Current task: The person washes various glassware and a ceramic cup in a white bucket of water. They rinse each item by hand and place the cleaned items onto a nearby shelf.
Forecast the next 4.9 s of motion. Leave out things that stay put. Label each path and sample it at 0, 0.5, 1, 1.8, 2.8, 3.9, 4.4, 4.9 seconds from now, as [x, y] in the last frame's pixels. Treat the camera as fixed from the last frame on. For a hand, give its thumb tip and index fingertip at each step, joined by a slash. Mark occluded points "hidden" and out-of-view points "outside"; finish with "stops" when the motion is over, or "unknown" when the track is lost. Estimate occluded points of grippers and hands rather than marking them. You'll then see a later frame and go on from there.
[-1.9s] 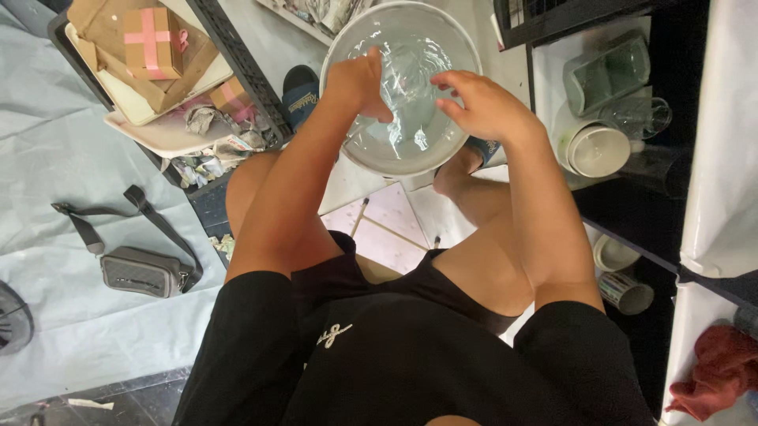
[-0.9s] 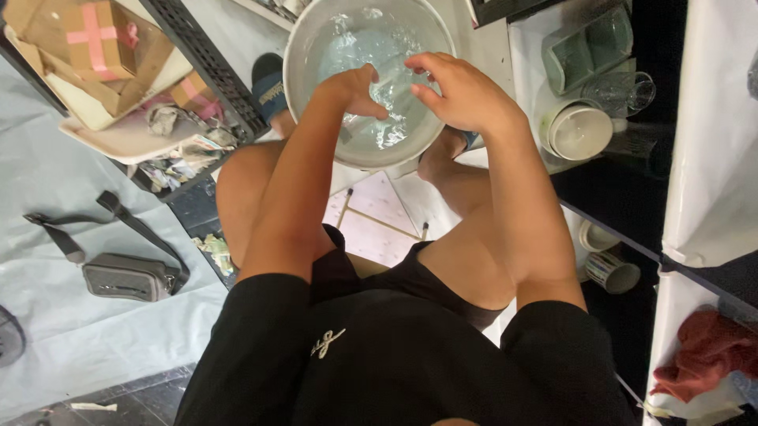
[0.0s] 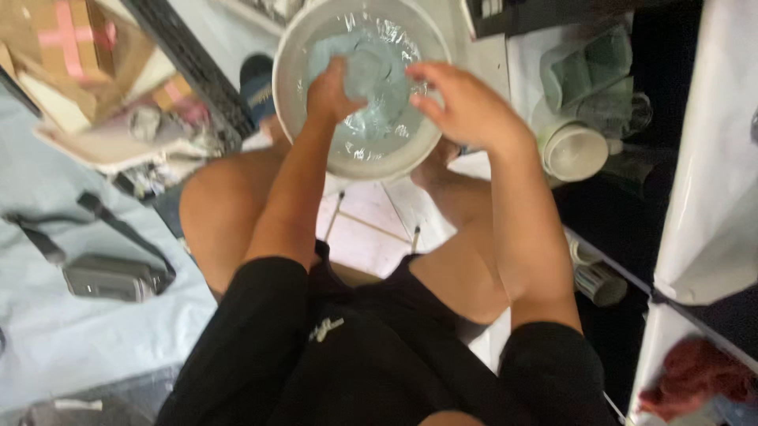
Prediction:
large clear glass: [367, 69] [384, 67] [386, 94] [375, 91] [375, 102] [374, 101] [371, 86] [342, 109]
left hand: [368, 100]/[342, 51] [363, 99]/[365, 40] [354, 113]/[370, 60] [346, 112]/[369, 62] [334, 112]/[368, 78] [339, 114]/[371, 74] [345, 112]/[349, 61] [346, 127]/[329, 87]
right hand: [411, 100]/[405, 67] [406, 81]/[401, 73] [372, 115]/[358, 89] [360, 102]/[350, 85] [359, 113]/[354, 111] [375, 125]/[350, 115] [411, 101]/[398, 72] [405, 93]/[404, 59]

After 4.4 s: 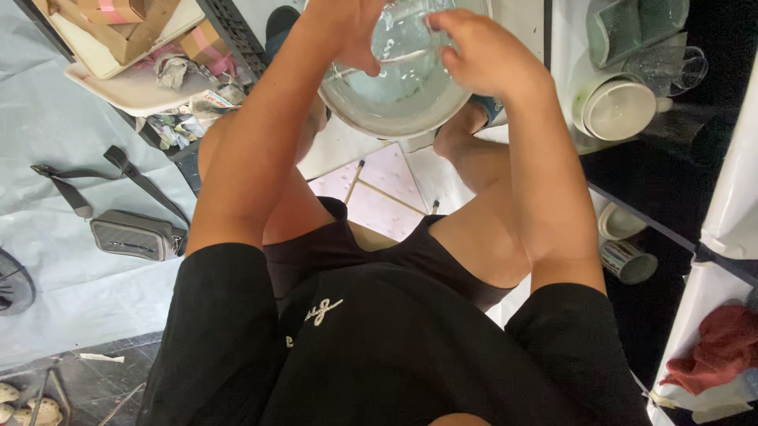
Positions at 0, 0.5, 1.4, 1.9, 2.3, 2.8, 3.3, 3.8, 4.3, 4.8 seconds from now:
large clear glass: [399, 41] [367, 68] [402, 37] [406, 21] [419, 49] [415, 42] [419, 32] [362, 89] [375, 80] [375, 76]
left hand: [370, 69]/[377, 13] [370, 87]/[355, 44] [402, 79]/[389, 36] [385, 51]/outside [389, 50]/[414, 2] [391, 64]/[419, 12] [402, 74]/[404, 8] [390, 86]/[364, 18] [414, 60]/[376, 60] [407, 37]/[386, 49]
right hand: [442, 51]/[430, 19] [435, 46]/[436, 9] [450, 49]/[445, 13] [415, 37]/[394, 22] [399, 47]/[395, 43] [428, 65]/[409, 65] [452, 29]/outside [448, 45]/[446, 9] [450, 31]/outside [403, 92]/[391, 32]

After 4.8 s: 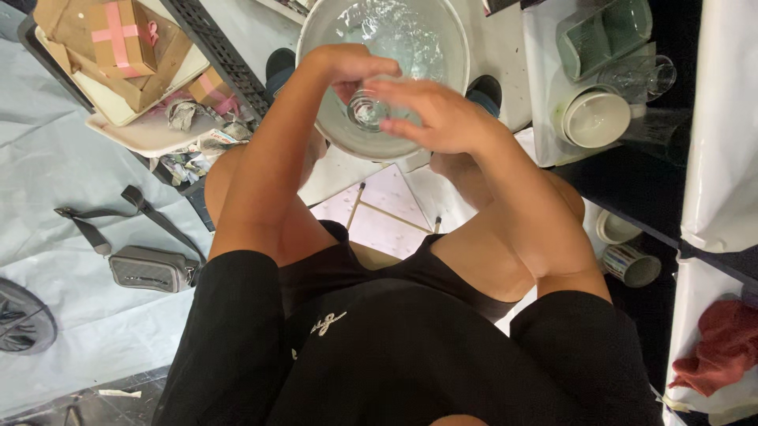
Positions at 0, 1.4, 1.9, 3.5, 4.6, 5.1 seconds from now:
large clear glass: [367, 106] outside outside outside outside outside
blue-patterned glass: hidden outside outside hidden hidden [735, 286]
left hand: [392, 70]/[376, 81] [505, 221]/[544, 152] [446, 186]/[466, 141] [458, 182]/[489, 149] outside [661, 321]/[721, 365]
right hand: [386, 123]/[370, 71] [639, 167]/[739, 129] outside outside outside [625, 253]/outside

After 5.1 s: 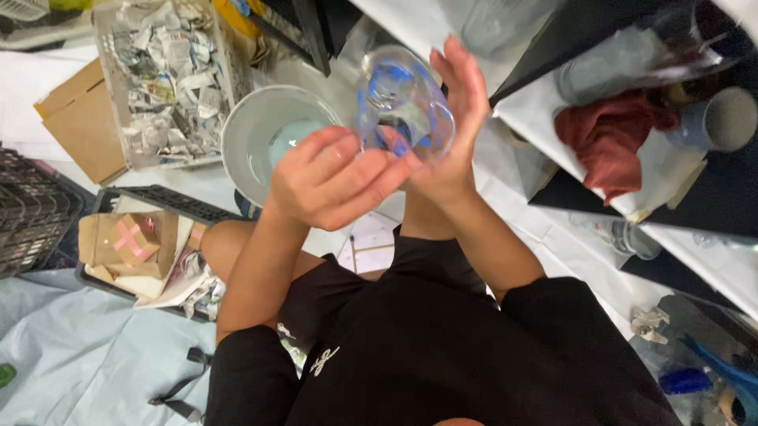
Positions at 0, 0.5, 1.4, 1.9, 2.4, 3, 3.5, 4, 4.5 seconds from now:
blue-patterned glass: [403, 106] [340, 142] outside outside outside outside outside hidden hidden
small clear glass: hidden hidden hidden hidden hidden [285, 68] [318, 159] [331, 157] [302, 158]
left hand: [377, 157]/[401, 152] [336, 150]/[331, 144] outside outside outside [278, 95]/[269, 89] [250, 162]/[240, 142] [244, 158]/[241, 148] [261, 173]/[253, 156]
right hand: [384, 138]/[454, 73] [340, 175]/[352, 100] [430, 155]/[480, 62] [432, 154]/[476, 60] [412, 161]/[447, 81] [344, 164]/[358, 97] [307, 155]/[307, 142] [323, 179]/[335, 154] [304, 176]/[295, 146]

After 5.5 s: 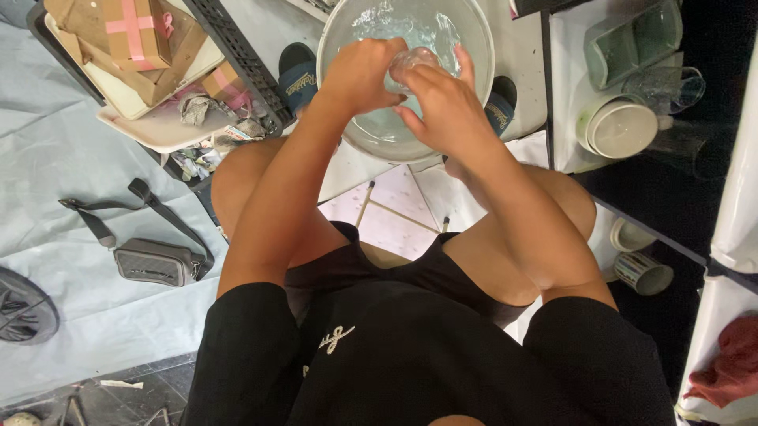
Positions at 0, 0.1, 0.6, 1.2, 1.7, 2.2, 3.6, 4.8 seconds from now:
small clear glass: [411, 69] [414, 72] [405, 76] [391, 81] [383, 92] [407, 90] [416, 78] [394, 76]
left hand: [400, 101]/[397, 60] [399, 99]/[396, 62] [385, 100]/[393, 69] [370, 108]/[371, 61] [373, 125]/[361, 92] [408, 97]/[382, 93] [402, 99]/[411, 62] [378, 96]/[395, 55]
right hand: [399, 112]/[397, 78] [396, 109]/[394, 78] [389, 123]/[387, 91] [417, 102]/[415, 69] [420, 103]/[415, 68] [422, 103]/[417, 65] [424, 108]/[409, 94] [412, 112]/[395, 78]

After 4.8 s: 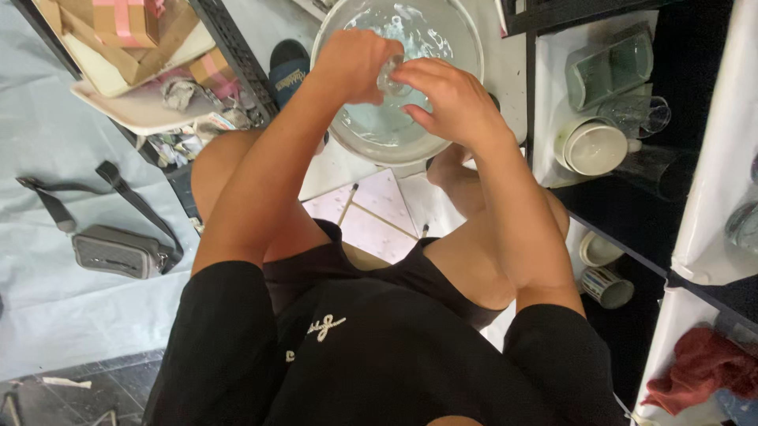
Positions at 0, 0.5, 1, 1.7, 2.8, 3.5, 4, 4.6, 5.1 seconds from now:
small clear glass: [393, 76] [398, 82] [399, 85] [392, 75] [401, 90] [413, 87] [410, 95] [403, 73] [368, 87]
left hand: [374, 95]/[394, 57] [380, 93]/[392, 65] [377, 91]/[400, 75] [378, 85]/[391, 65] [383, 102]/[405, 77] [392, 102]/[412, 79] [393, 108]/[417, 77] [389, 101]/[390, 42] [378, 100]/[358, 62]
right hand: [408, 111]/[396, 76] [380, 115]/[386, 82] [387, 125]/[386, 102] [401, 109]/[385, 89] [382, 129]/[379, 94] [394, 129]/[395, 89] [390, 124]/[401, 98] [437, 95]/[437, 62] [439, 101]/[438, 64]

